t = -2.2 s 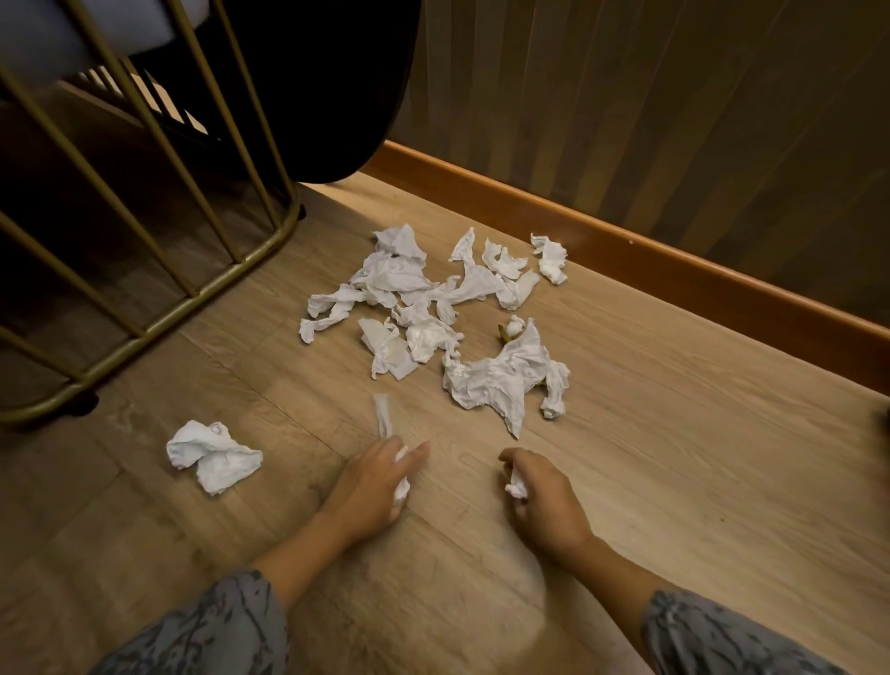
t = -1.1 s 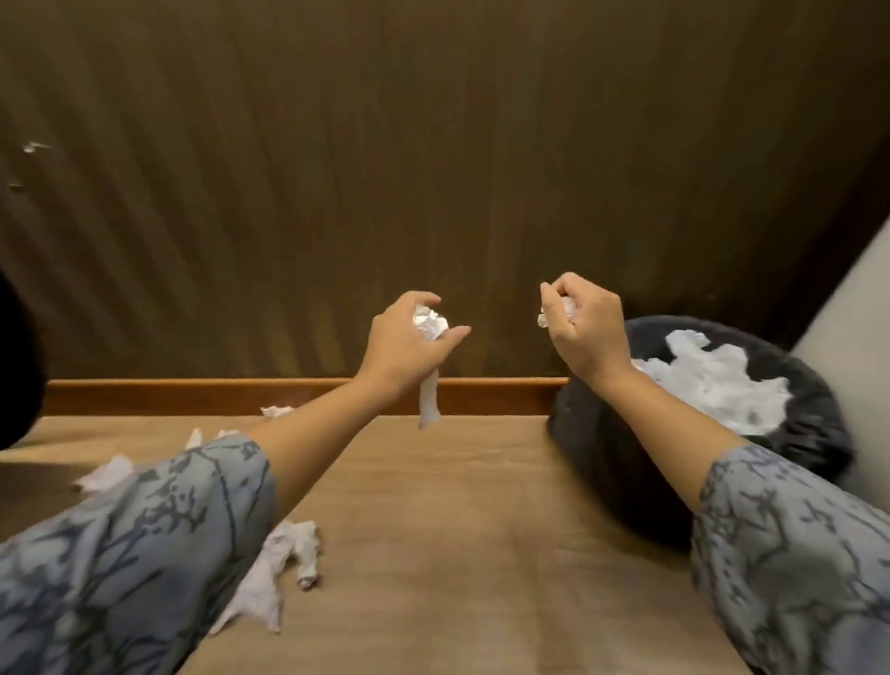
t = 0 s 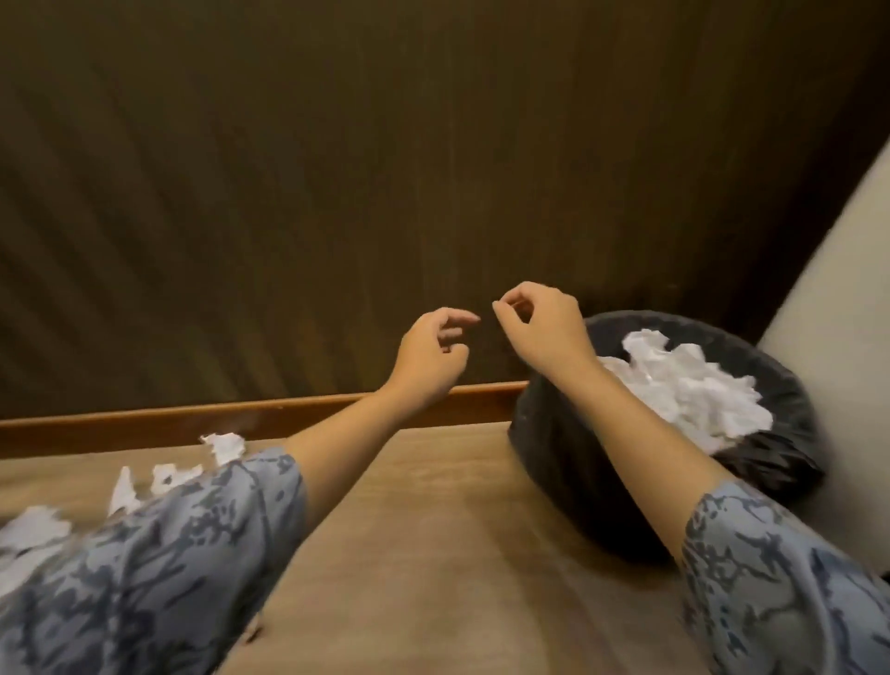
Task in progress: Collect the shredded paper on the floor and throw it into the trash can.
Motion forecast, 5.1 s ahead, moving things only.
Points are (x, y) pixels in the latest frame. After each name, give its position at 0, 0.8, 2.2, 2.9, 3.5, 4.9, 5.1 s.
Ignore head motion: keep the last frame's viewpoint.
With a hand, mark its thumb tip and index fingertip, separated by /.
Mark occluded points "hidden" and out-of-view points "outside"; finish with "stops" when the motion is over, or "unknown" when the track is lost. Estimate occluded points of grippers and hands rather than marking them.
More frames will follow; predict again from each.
large crumpled white tissue: hidden (171, 656) (114, 597) outside (200, 417) hidden hidden
crumpled white tissue scraps: (45, 670) (45, 670) (78, 638) outside (38, 455) hidden hidden
left hand: (461, 347)/(480, 318) outside outside/(50, 614) outside (46, 464)/(48, 449) (578, 389)/(556, 313) (397, 410)/(402, 375)
right hand: (496, 299)/(498, 305) outside/(151, 598) (119, 608)/(81, 581) outside (143, 445)/(141, 431) (615, 346)/(615, 319) (443, 366)/(448, 367)

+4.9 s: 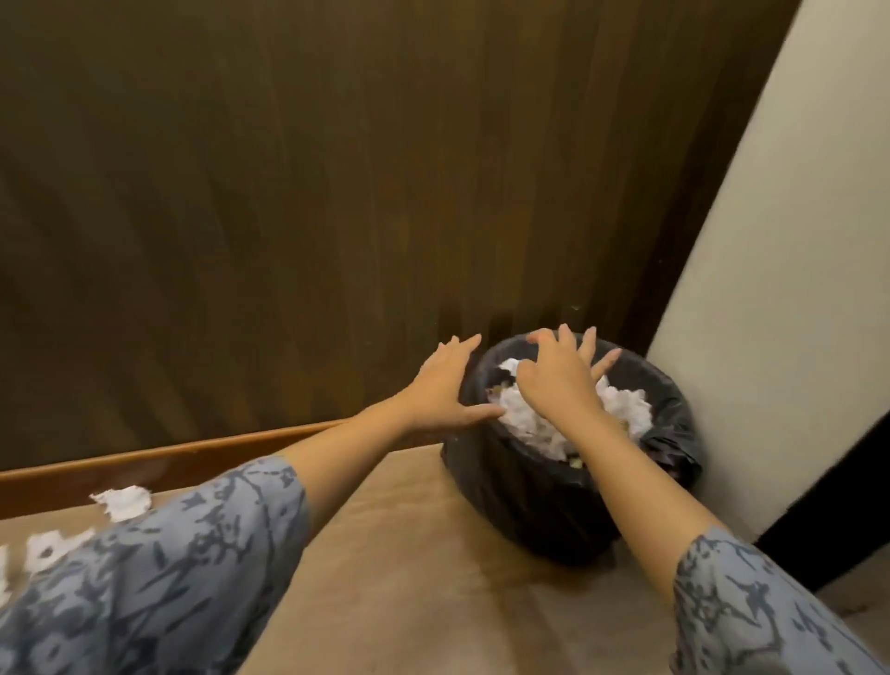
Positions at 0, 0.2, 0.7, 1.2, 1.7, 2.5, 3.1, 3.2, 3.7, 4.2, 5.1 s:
large crumpled white tissue: outside outside outside outside outside outside outside (81, 666) (77, 613) (93, 652) (112, 666)
torn white tissue strips: (49, 551) (49, 551) (49, 551) (49, 551) (49, 551) (49, 551) (49, 551) (49, 551) (36, 590) (70, 645) hidden
small crumpled white tissue: (124, 502) (124, 502) (124, 502) (124, 502) (124, 502) (124, 502) (124, 502) (124, 502) (124, 502) (124, 502) (75, 649)
left hand: (502, 406)/(479, 336) (327, 441)/(332, 405) outside outside outside outside outside outside outside outside/(30, 664) outside
right hand: (532, 364)/(531, 339) (373, 393)/(378, 393) outside outside outside outside outside outside/(43, 672) (35, 637)/(60, 589) outside/(56, 624) outside/(95, 654)

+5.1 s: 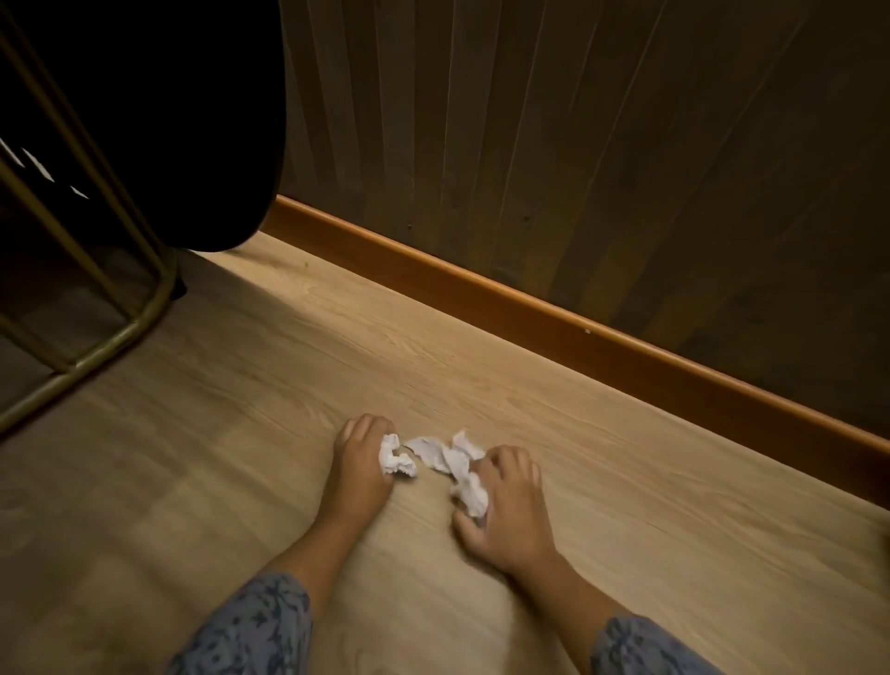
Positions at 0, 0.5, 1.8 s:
white tissue wad: (396, 457) (434, 496) outside
large crumpled white tissue: (471, 493) (576, 544) hidden
small crumpled white tissue: (448, 454) (536, 555) hidden
left hand: (387, 470)/(396, 445) (479, 489)/(452, 511) unknown
right hand: (456, 501)/(470, 477) (565, 550)/(552, 512) unknown

